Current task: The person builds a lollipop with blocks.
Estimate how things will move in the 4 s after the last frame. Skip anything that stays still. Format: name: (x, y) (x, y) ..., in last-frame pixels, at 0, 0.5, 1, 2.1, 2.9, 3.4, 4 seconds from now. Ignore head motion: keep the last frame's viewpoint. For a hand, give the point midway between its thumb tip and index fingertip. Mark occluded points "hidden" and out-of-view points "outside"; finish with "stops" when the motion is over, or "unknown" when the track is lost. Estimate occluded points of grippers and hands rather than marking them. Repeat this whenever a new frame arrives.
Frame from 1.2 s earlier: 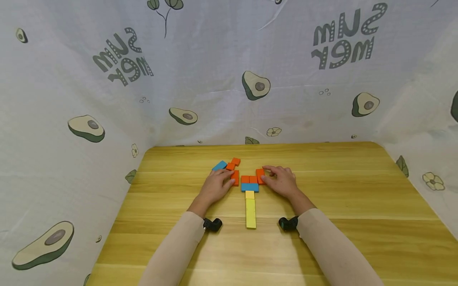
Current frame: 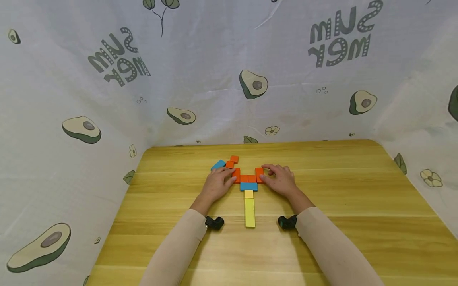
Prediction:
small orange square block: (230, 164) (230, 164) (230, 164) (230, 164) (229, 163) (237, 163) (248, 168)
left hand: (244, 174) (245, 174) (245, 174) (237, 164) (236, 163) (245, 163) (256, 169)

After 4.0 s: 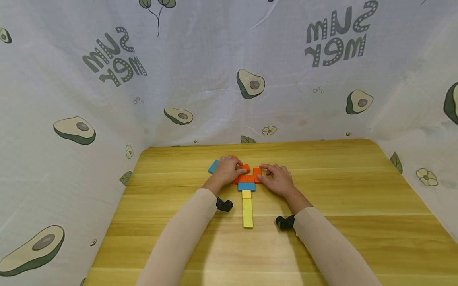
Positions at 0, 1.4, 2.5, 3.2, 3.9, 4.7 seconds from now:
small orange square block: (233, 156) (233, 156) (233, 159) (234, 161) (236, 160) (241, 167)
left hand: (253, 169) (257, 171) (243, 159) (241, 160) (242, 161) (248, 168)

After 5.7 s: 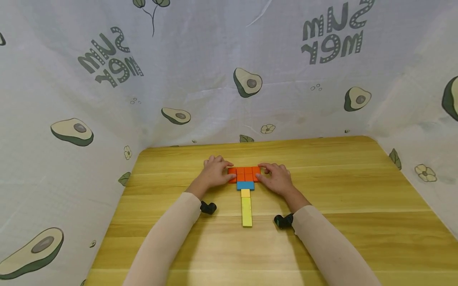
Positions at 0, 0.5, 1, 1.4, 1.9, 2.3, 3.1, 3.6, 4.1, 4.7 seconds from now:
blue rectangular block: hidden hidden (217, 164) (214, 165) (214, 165) (220, 162) (239, 160) (242, 161) (243, 161) (244, 164)
left hand: (243, 171) (243, 172) (227, 163) (221, 168) (219, 171) (225, 166) (242, 160) (244, 161) stops

